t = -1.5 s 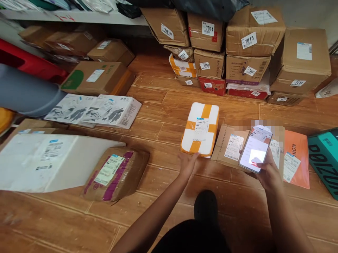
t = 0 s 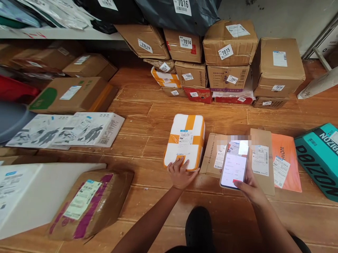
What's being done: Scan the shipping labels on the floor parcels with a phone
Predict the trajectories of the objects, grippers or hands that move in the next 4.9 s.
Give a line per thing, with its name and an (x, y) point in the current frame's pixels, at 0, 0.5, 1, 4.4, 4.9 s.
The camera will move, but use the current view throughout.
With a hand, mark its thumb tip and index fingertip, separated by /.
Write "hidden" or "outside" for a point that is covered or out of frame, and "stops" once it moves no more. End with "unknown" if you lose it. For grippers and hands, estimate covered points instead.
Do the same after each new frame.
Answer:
smartphone with lit screen: (234, 164) (225, 150) hidden hidden hidden
left hand: (197, 167)/(188, 162) (203, 138)/(208, 132) unknown
right hand: (233, 180)/(237, 154) (230, 155)/(227, 138) unknown

